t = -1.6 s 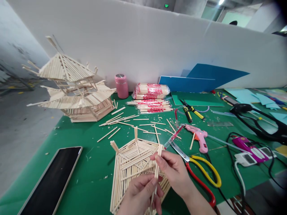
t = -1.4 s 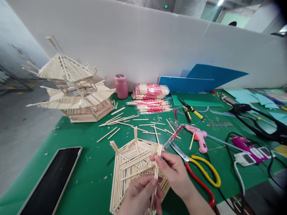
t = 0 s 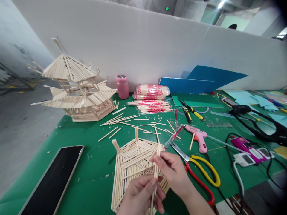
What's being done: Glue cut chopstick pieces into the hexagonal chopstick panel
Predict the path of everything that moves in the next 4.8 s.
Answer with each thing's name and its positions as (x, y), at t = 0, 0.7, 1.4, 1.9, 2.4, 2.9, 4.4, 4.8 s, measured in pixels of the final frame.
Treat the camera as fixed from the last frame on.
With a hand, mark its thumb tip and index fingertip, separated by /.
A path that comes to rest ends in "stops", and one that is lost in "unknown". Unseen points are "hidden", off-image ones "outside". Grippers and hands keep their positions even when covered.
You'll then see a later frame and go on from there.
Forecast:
wooden chopstick: (156, 170) (158, 171) (158, 172) (159, 173) (160, 196) (150, 183) (157, 169) (156, 172)
short chopstick piece: (155, 167) (157, 168) (158, 169) (158, 170) (157, 182) (142, 164) (149, 193) (148, 199)
left hand: (158, 178)/(163, 189) (161, 179)/(164, 185) (161, 181)/(164, 193) (162, 181)/(164, 195) (155, 158)/(157, 159) (137, 142)/(137, 143) (160, 173)/(162, 189) (162, 176)/(161, 193)
right hand: (155, 158)/(152, 167) (157, 158)/(153, 167) (158, 159)/(152, 167) (158, 159)/(154, 168) (152, 169)/(157, 183) (144, 175)/(144, 189) (156, 163)/(156, 170) (155, 166)/(157, 176)

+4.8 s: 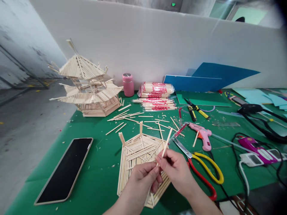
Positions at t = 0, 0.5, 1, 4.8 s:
red and yellow handled scissors: (191, 158) (193, 159) (212, 163) (177, 180)
wooden chopstick: (159, 163) (150, 159) (151, 159) (163, 156)
short chopstick piece: (151, 185) (145, 179) (145, 180) hidden
left hand: (164, 166)/(163, 182) (155, 160)/(156, 163) (155, 160)/(157, 165) (161, 157)/(157, 172)
right hand: (157, 158)/(159, 167) (206, 164)/(201, 156) (227, 172)/(220, 163) (179, 204)/(170, 182)

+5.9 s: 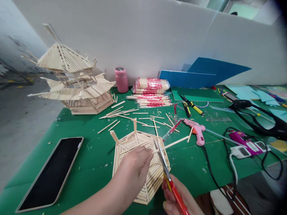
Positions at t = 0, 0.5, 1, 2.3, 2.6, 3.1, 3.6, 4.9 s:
red and yellow handled scissors: (169, 178) (181, 166) (188, 158) (186, 155) stops
wooden chopstick: (155, 152) (156, 154) (142, 143) (149, 171) (144, 149) (135, 160) (140, 153) (144, 158)
wooden chopstick: (157, 131) (157, 131) (157, 131) (157, 131) (157, 131) (156, 133) (156, 134) (172, 143)
short chopstick offcut: hidden hidden hidden hidden (160, 136) (152, 120) (158, 120) (158, 120)
left hand: (150, 155)/(153, 166) (149, 162)/(157, 161) (142, 146)/(139, 158) (146, 184)/(143, 194) (146, 150)/(146, 162) (140, 148)/(143, 150) (139, 160)/(143, 159) (141, 158)/(142, 163)

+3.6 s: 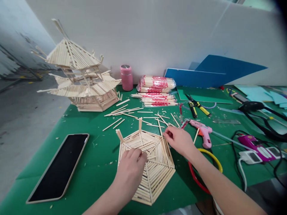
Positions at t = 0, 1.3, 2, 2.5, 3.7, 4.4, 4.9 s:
wooden chopstick: (144, 153) (149, 157) hidden hidden hidden hidden hidden
short chopstick piece: hidden hidden (153, 147) (153, 146) (155, 146) (151, 154) (147, 159)
wooden chopstick: (161, 134) (179, 145) (159, 165) (158, 164) (163, 168) (161, 177) (151, 154)
left hand: (143, 159)/(147, 158) (146, 158)/(147, 162) (155, 133)/(151, 136) (155, 135)/(155, 135) (157, 137)/(157, 136) (154, 186)/(154, 185) (154, 157)/(156, 167)
right hand: (166, 134)/(167, 136) (180, 156)/(182, 160) (163, 178)/(165, 180) (163, 182)/(165, 181) (158, 161)/(162, 172) (164, 184)/(170, 194) (169, 166)/(165, 160)

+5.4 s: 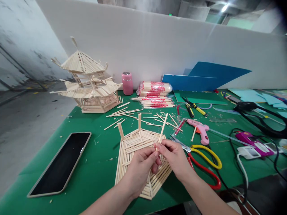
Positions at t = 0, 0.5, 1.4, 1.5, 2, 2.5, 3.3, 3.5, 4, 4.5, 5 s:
red and yellow handled scissors: (191, 152) (191, 152) (191, 152) (189, 150) (193, 151) (187, 161) (178, 160) (177, 159) (178, 162) (178, 166) (179, 162)
short chopstick piece: (150, 169) (150, 166) (150, 160) (148, 159) (147, 161) hidden hidden hidden hidden hidden hidden
wooden chopstick: (157, 148) (158, 146) (157, 142) (154, 142) (153, 142) (154, 141) (157, 144) (158, 143) (161, 143) (160, 144) (162, 142)
left hand: (161, 153)/(162, 162) (163, 149)/(163, 161) (161, 145)/(162, 153) (158, 143)/(160, 148) (155, 145)/(159, 151) (156, 142)/(159, 150) (161, 144)/(160, 156) (163, 144)/(159, 158) (164, 146)/(156, 159) (163, 145)/(156, 158) (163, 145)/(155, 156)
right hand: (158, 144)/(159, 155) (158, 143)/(161, 155) (179, 144)/(176, 138) (193, 152)/(189, 146) (206, 157)/(203, 152) (198, 181)/(189, 162) (180, 182)/(173, 158) (183, 178)/(175, 161) (180, 176)/(179, 176) (180, 191)/(178, 179) (179, 175)/(172, 169)

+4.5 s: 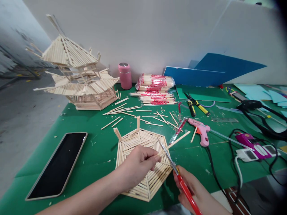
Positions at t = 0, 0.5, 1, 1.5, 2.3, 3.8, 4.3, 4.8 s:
red and yellow handled scissors: (177, 173) (179, 173) (180, 175) (181, 171) (184, 168) (177, 167) stops
wooden chopstick: (160, 154) (163, 153) (165, 154) (167, 152) (164, 151) (162, 147) stops
left hand: (163, 156)/(156, 170) (164, 155)/(155, 169) (165, 158)/(157, 171) (167, 156)/(161, 170) (165, 155)/(160, 168) (151, 157)/(158, 152) (151, 154)/(156, 156) (151, 153)/(156, 154)
right hand: (178, 200)/(176, 186) (179, 191)/(171, 177) (173, 193)/(174, 182) (174, 186)/(174, 175) (181, 190)/(175, 165) (175, 191)/(167, 170) (178, 190)/(165, 170) (176, 188)/(167, 169)

